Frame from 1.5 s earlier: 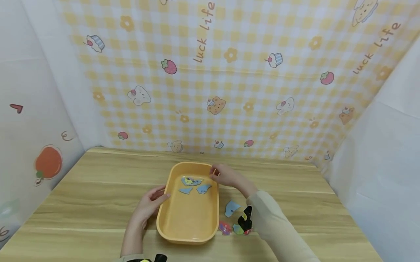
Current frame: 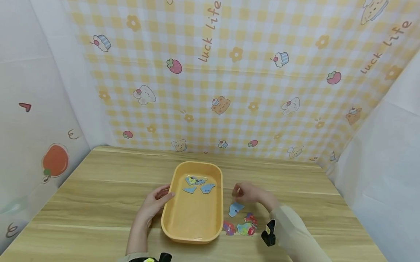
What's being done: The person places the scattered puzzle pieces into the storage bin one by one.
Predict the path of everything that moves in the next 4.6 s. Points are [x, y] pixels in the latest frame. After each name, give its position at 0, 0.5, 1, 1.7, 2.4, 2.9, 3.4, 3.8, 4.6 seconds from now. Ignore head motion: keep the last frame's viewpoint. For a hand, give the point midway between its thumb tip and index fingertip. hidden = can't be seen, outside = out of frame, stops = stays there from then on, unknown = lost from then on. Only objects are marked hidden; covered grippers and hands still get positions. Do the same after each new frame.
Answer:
large light blue puzzle piece: [236, 210] [234, 209] [234, 208] [236, 208] [237, 194] [231, 183] [221, 177] [206, 182] [188, 192]
right hand: [232, 199] [233, 209] [234, 210] [233, 212] [232, 193] [226, 183] [214, 180] [201, 181] [186, 194]

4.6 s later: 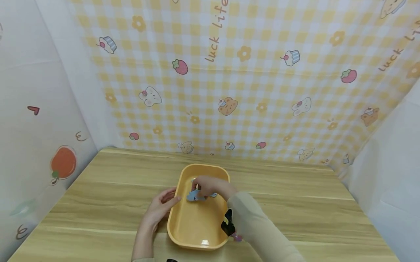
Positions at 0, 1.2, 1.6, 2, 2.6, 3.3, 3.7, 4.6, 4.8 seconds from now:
right hand: [192, 197] [192, 199] [196, 192] [204, 189] [217, 186] [235, 196] [245, 208] [257, 223] [257, 224]

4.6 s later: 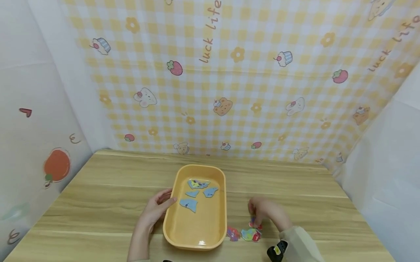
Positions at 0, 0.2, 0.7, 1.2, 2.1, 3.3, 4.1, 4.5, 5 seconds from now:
small red and blue puzzle piece: [255, 223] [255, 224] [254, 223] [253, 215] [236, 192] [210, 196] [205, 203] stops
right hand: [253, 222] [253, 223] [253, 224] [250, 216] [233, 193] [207, 195] [203, 203] [202, 197] [201, 193]

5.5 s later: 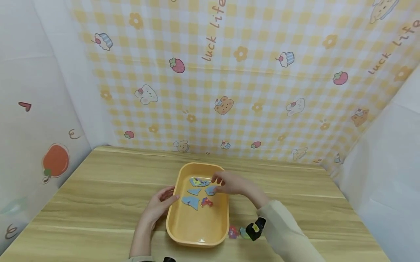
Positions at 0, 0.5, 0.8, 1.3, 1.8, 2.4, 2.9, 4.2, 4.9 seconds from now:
pink and purple puzzle piece: [234, 232] [234, 232] [234, 232] [234, 232] [231, 231] [236, 223] [240, 209] [200, 211] [185, 220]
right hand: [212, 188] [232, 194] [232, 213] [226, 231] [228, 236] [232, 223] [237, 210] [199, 210] [189, 215]

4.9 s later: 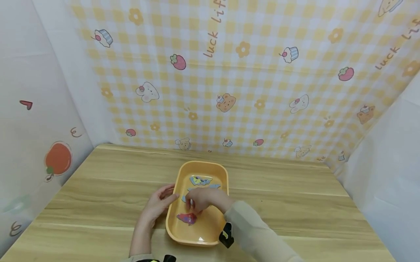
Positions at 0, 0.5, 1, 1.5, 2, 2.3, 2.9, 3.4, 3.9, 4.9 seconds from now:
green, yellow and red puzzle piece: [252, 232] [252, 232] [252, 232] [252, 232] [252, 232] [252, 232] [251, 232] [252, 224] [242, 207] [213, 207]
right hand: [190, 213] [197, 206] [208, 200] [227, 194] [240, 214] [247, 228] [253, 234] [249, 225] [240, 207] [210, 208]

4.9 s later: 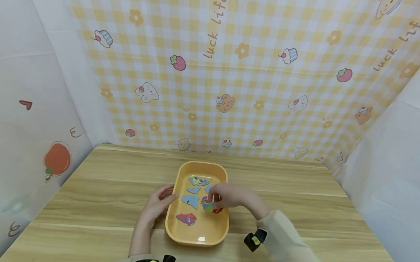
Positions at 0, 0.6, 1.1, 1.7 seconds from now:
green, yellow and red puzzle piece: [212, 207] [207, 216] stops
right hand: [210, 209] [205, 218] stops

